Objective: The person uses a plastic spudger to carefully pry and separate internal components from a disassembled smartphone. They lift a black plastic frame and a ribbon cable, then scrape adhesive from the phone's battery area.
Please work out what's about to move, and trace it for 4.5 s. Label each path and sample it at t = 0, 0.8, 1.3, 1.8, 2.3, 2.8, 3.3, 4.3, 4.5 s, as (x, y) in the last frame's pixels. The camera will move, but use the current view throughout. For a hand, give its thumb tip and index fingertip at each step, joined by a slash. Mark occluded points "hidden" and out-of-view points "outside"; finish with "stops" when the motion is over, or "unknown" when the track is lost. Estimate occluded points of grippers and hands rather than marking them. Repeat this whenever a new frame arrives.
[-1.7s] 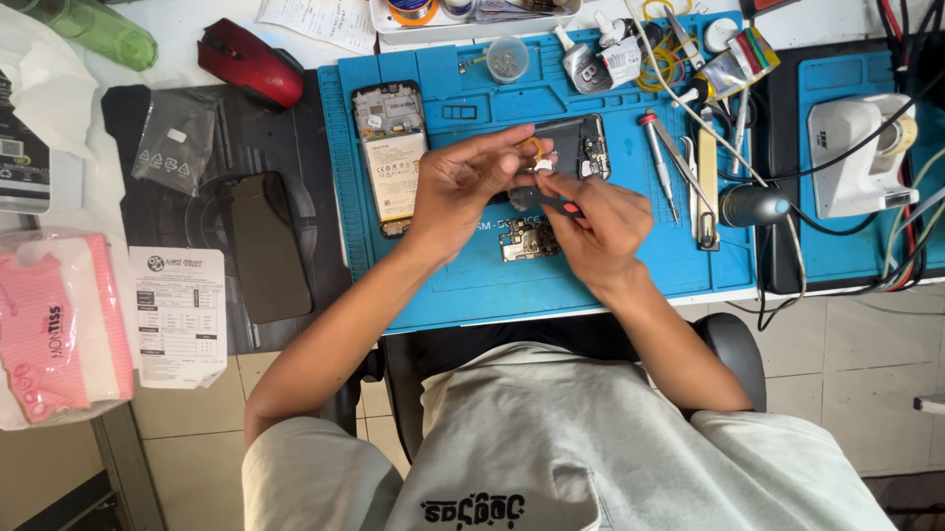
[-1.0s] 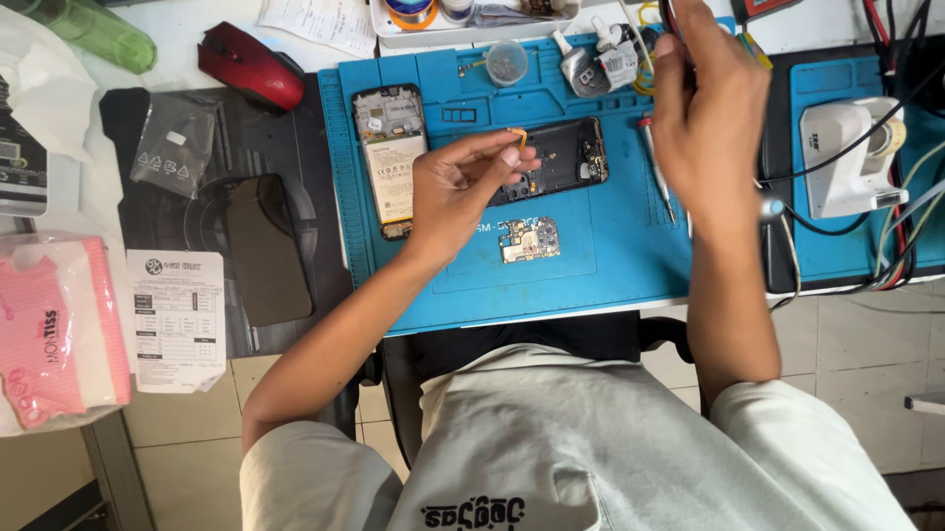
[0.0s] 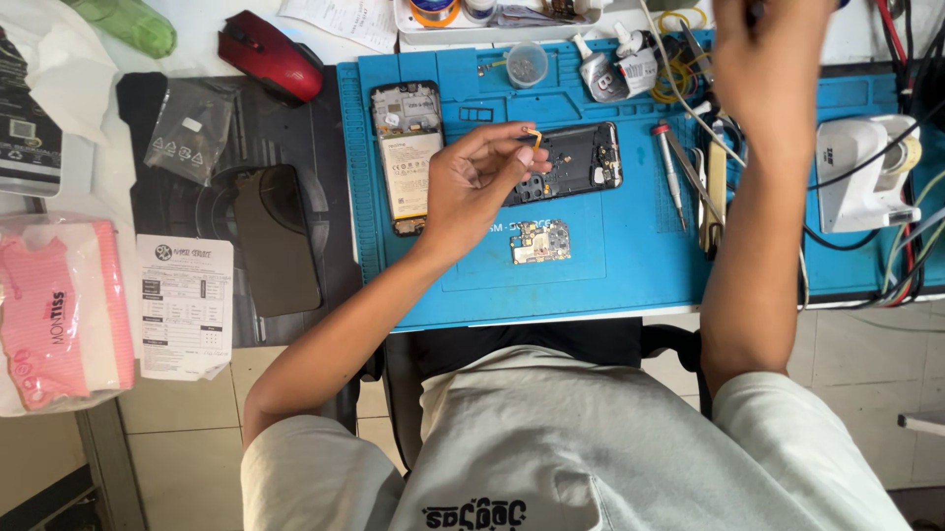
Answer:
black toothbrush-like tool with red grip: (754, 12) (598, 147) (607, 140) (580, 148) (586, 159) (594, 154) (576, 162) (584, 166) (581, 169)
left hand: (527, 155)/(533, 131) (526, 148)/(529, 126) (524, 150)/(529, 131) (533, 161)/(541, 130) (533, 156)/(536, 125) (535, 156)/(539, 132) (540, 161)/(545, 149) (518, 143)/(526, 125) (519, 144)/(527, 132)
right hand: outside/(738, 2) (617, 160)/(605, 125) (620, 166)/(607, 131) (599, 170)/(587, 134) (604, 178)/(599, 145) (605, 175)/(600, 144) (593, 184)/(583, 150) (595, 190)/(592, 158) (584, 194)/(583, 162)

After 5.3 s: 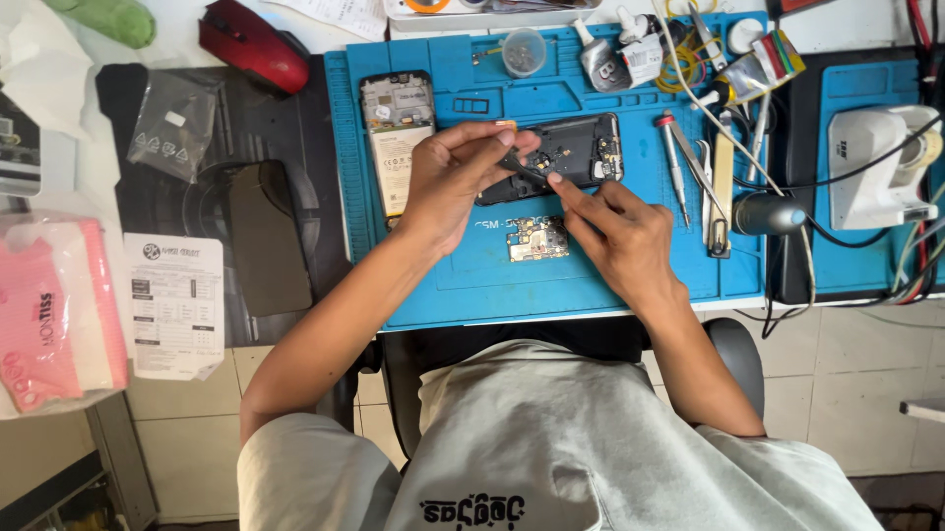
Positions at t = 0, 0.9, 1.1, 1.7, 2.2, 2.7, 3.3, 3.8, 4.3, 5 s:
black toothbrush-like tool with red grip: (555, 184) (561, 191) (562, 193) (670, 168) (700, 164) (701, 159) (673, 150) (628, 143) (641, 136) (629, 135)
small orange ribbon cable: (508, 125) (517, 132) (519, 139) (515, 134) hidden hidden hidden hidden (497, 169) (497, 169)
left hand: (508, 135)/(516, 129) (512, 139)/(524, 134) (514, 143)/(526, 138) (506, 133)/(508, 122) (520, 169)/(519, 139) (550, 249)/(539, 207) (547, 268)/(560, 220) (560, 267)/(572, 202) (510, 221)/(493, 167) (439, 163)/(327, 83)
right hand: (568, 213)/(558, 177) (578, 212)/(568, 181) (580, 214)/(569, 182) (667, 183)/(677, 157) (698, 175)/(711, 149) (699, 172)/(713, 147) (664, 169)/(676, 146) (598, 173)/(618, 165) (611, 163)/(619, 160) (596, 175)/(605, 169)

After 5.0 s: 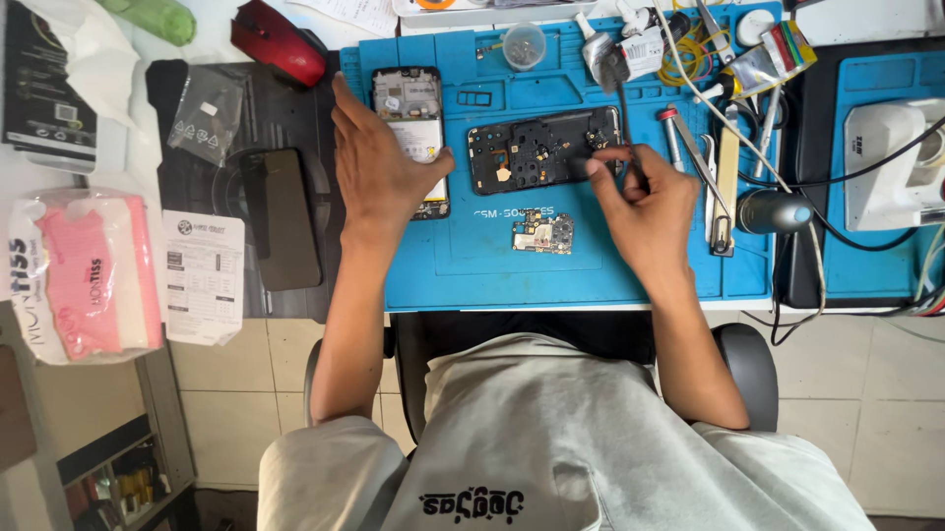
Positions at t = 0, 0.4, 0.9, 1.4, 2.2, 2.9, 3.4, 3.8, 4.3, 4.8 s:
black toothbrush-like tool with red grip: (625, 125) (605, 139) hidden hidden outside (605, 185) (605, 200) (601, 202) (597, 201) (585, 216)
opened phone body with white battery: (409, 143) (433, 133) (554, 103) (544, 132) (570, 138) (578, 141) (564, 130) (567, 130) (559, 135) (560, 140)
left hand: (444, 154)/(338, 76) (463, 141)/(418, 73) (502, 68)/(587, 71) (516, 100)/(569, 101) (546, 148)/(585, 110) (556, 160)/(563, 108) (543, 170)/(573, 121) (533, 172)/(555, 121) (530, 174)/(554, 119) (529, 179)/(543, 113)
right hand: (591, 165)/(601, 159) (593, 179)/(599, 150) outside outside (901, 19)/outside (617, 215)/(610, 176) (601, 215)/(604, 186) (596, 217)/(601, 191) (593, 215)/(599, 188) (587, 220)/(591, 193)

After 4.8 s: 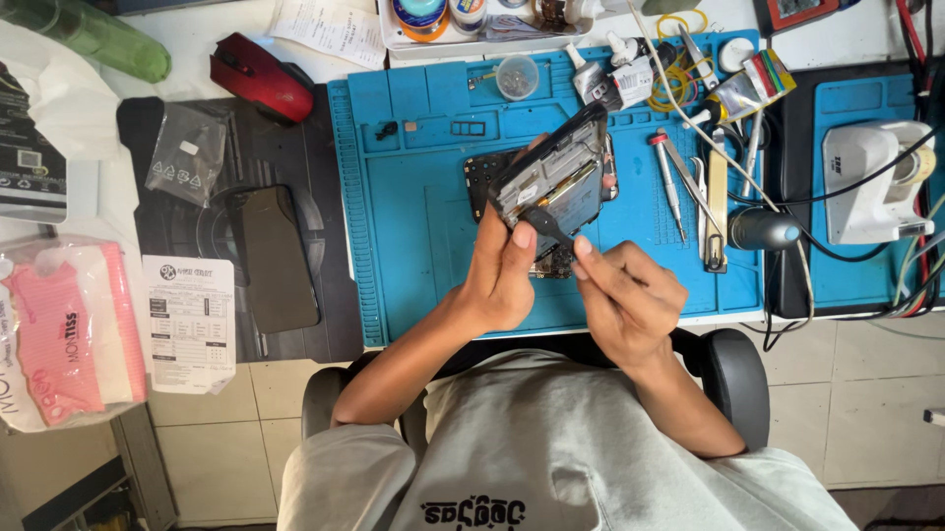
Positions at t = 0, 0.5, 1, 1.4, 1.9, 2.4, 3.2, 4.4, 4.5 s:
black toothbrush-like tool with red grip: (580, 252) (587, 242) (597, 239) (596, 245) (609, 260) (579, 260) (587, 257) (619, 253) (617, 256)
left hand: (526, 225)/(533, 152) (530, 223)/(563, 152) (528, 209)/(568, 166) (532, 210)/(555, 175) (545, 225)/(555, 176) stops
right hand: (581, 253)/(586, 231) (581, 252)/(590, 230) (590, 246)/(599, 225) (587, 252)/(597, 230) (603, 268)/(620, 241) (576, 258)/(585, 241) (583, 261)/(590, 243) (618, 265)/(625, 238) (621, 265)/(631, 238)

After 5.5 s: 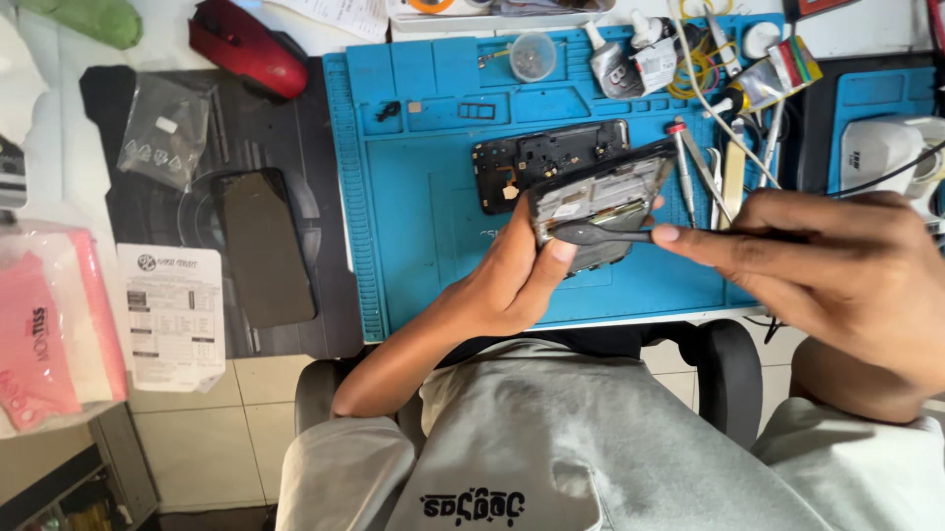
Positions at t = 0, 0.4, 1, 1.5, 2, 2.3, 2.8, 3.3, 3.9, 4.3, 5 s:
black toothbrush-like tool with red grip: (664, 236) (689, 237) (664, 237) (669, 241) (670, 246) (657, 244) (749, 281) (655, 250) (685, 251) (785, 256) (694, 233)
opened phone body with white battery: (601, 209) (604, 211) (608, 218) (615, 222) (615, 226) (606, 225) (612, 227) (609, 228) (608, 228) (595, 208) (594, 218)
left hand: (571, 240)/(582, 176) (569, 240)/(580, 175) (568, 248)/(575, 175) (571, 250)/(582, 185) (574, 257)/(581, 191) (573, 256)/(584, 189) (572, 254)/(581, 189) (573, 253)/(584, 185) (570, 256)/(580, 183) (580, 227)/(601, 171) (604, 227)/(604, 173)
right hand: (723, 264)/(671, 233) (750, 262)/(688, 237) (720, 256)/(661, 232) (734, 266)/(675, 239) (743, 274)/(685, 247) (721, 271)/(674, 242) (788, 306)/(746, 273) (717, 287)/(672, 249) (731, 287)/(683, 253) (785, 287)/(764, 242) (733, 264)/(691, 226)

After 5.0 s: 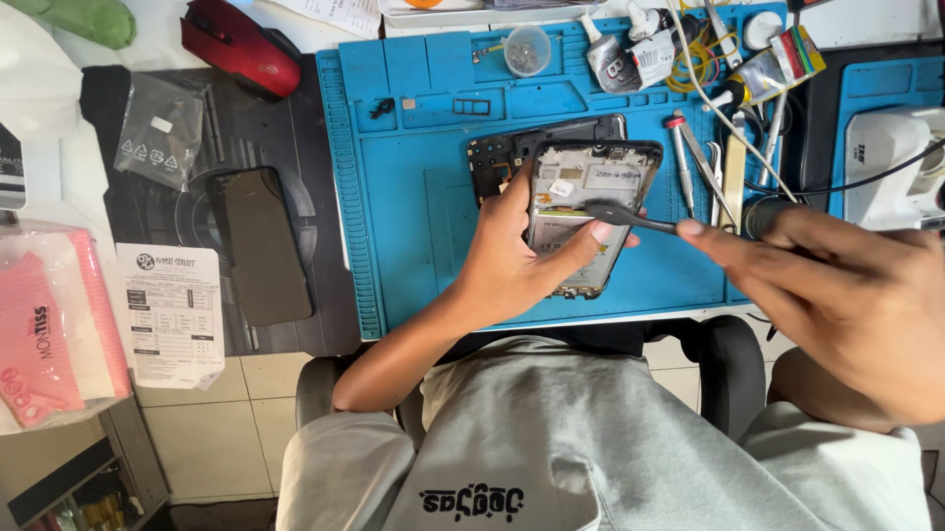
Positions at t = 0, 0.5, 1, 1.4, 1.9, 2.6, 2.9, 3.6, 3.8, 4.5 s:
black toothbrush-like tool with red grip: (690, 230) (686, 232) (681, 225) (650, 218) (654, 223) (664, 224) (644, 224) (716, 208) (703, 212) (702, 229)
left hand: (598, 225)/(597, 170) (598, 232)/(597, 177) (559, 209)/(565, 163) (562, 208)/(567, 166) (554, 222)/(566, 157) (564, 228)/(573, 169) (562, 230)/(571, 164) (559, 216)/(573, 163) (573, 205)/(581, 165) (584, 225)/(589, 156)
right hand: (730, 260)/(687, 223) (735, 268)/(692, 228) (721, 255)/(688, 220) (692, 249)/(656, 211) (702, 257)/(648, 217) (714, 263)/(660, 220) (706, 266)/(654, 221) (757, 236)/(723, 192) (742, 236)/(709, 199) (749, 251)/(711, 214)

